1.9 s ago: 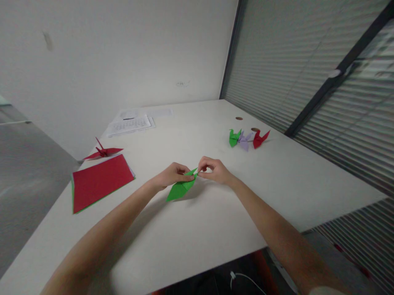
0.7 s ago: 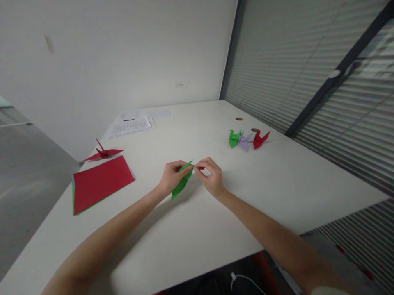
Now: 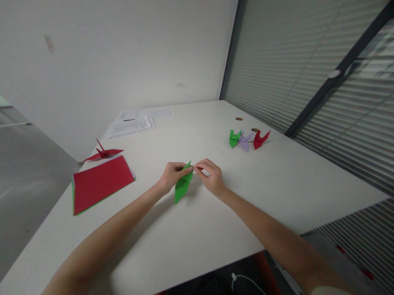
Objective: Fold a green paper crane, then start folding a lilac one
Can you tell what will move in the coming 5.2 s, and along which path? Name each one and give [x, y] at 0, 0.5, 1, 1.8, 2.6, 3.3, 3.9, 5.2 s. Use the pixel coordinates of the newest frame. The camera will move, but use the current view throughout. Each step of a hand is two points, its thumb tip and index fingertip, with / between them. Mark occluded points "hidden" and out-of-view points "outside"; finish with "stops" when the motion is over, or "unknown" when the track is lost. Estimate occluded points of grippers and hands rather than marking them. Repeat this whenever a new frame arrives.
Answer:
green paper crane: [183, 184] [183, 184] [182, 181] [187, 184] [184, 182] [183, 185] [188, 177] [194, 169]

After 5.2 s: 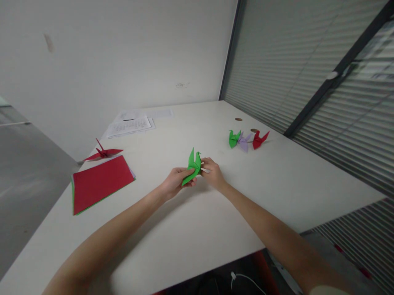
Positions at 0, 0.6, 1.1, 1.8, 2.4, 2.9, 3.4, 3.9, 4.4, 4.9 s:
left hand: [197, 169]/[195, 176] [200, 171]/[199, 177] [198, 178]/[194, 177] [198, 175]/[193, 183] [199, 177]/[191, 182] [200, 176]/[193, 185] [200, 180]/[194, 185] stops
right hand: [196, 169]/[194, 170] [202, 164]/[197, 167] [200, 158]/[196, 162] [197, 164]/[196, 165] [200, 161]/[199, 164] stops

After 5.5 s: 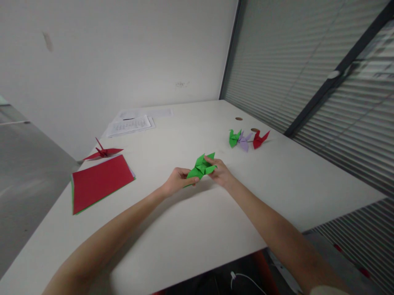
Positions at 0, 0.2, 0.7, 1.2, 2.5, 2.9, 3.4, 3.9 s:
green paper crane: [201, 168] [203, 167] [202, 165] [201, 164] [188, 163] [185, 156] [193, 167] [197, 174]
left hand: [200, 180]/[195, 184] [201, 180]/[196, 185] [198, 175]/[195, 180] [197, 173]/[194, 178] [194, 170]/[193, 166] [184, 161]/[186, 160] [188, 166]/[196, 170] [193, 173]/[198, 177]
right hand: [203, 156]/[204, 162] [203, 156]/[205, 161] [205, 156]/[208, 161] [205, 156]/[209, 159] [197, 162]/[197, 164] [207, 155]/[198, 159] [200, 163]/[198, 164] [195, 173]/[193, 170]

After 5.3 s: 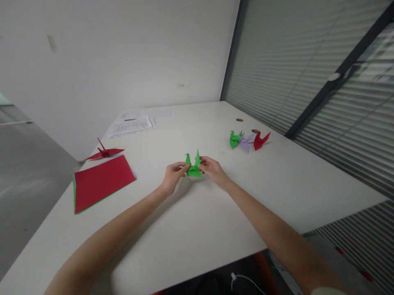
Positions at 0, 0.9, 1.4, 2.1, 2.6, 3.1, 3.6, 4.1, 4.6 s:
green paper crane: [193, 169] [190, 171] [189, 171] [213, 149] [222, 147] [275, 140] [269, 147] stops
left hand: [191, 165]/[191, 166] [186, 165]/[186, 165] [183, 164]/[183, 163] [181, 162]/[186, 165] [183, 166]/[186, 168] [185, 168]/[186, 169] [192, 172]/[191, 174] [128, 188]/[130, 181] [117, 189]/[119, 185]
right hand: [197, 165]/[195, 161] [192, 173]/[198, 180] [191, 174]/[198, 180] [212, 152]/[214, 157] [220, 150]/[223, 154] [270, 142]/[270, 144] [216, 158]/[216, 162] [200, 165]/[198, 167] [200, 168]/[198, 170]

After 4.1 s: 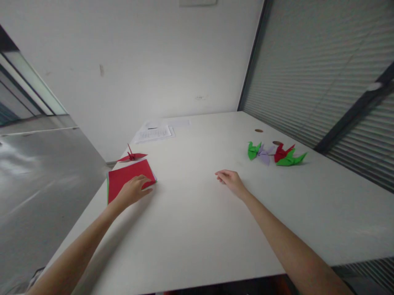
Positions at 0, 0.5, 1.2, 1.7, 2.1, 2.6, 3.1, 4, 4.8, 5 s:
lilac paper sheet: hidden hidden [150, 179] [150, 179] [147, 174] [151, 178] [200, 174] [214, 183] [226, 197] [228, 199]
left hand: [152, 189]/[153, 183] [142, 188]/[143, 186] [141, 183]/[145, 174] [144, 184]/[143, 185] [140, 183]/[140, 184] [145, 185]/[142, 185] [177, 191]/[178, 180] [208, 198]/[212, 191] [229, 243]/[240, 225] [236, 254]/[243, 225]
right hand: [217, 173]/[215, 175] [217, 176]/[215, 178] [213, 178]/[212, 180] [170, 183]/[166, 184] [149, 173]/[155, 180] [164, 172]/[162, 172] [224, 167]/[223, 167] [239, 188]/[235, 188] [235, 179]/[234, 181] [232, 178]/[231, 179]

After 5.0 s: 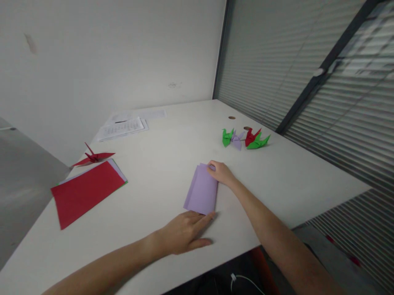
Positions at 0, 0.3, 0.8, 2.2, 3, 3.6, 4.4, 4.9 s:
left hand: [211, 245]/[217, 214] [212, 249]/[217, 216] [209, 241]/[214, 213] [207, 240]/[212, 215] [203, 233]/[210, 219] [204, 229]/[208, 212] [197, 220]/[203, 214] [212, 245]/[209, 226]
right hand: [207, 167]/[207, 168] [203, 167]/[204, 167] [203, 166]/[205, 167] [198, 166]/[202, 166] stops

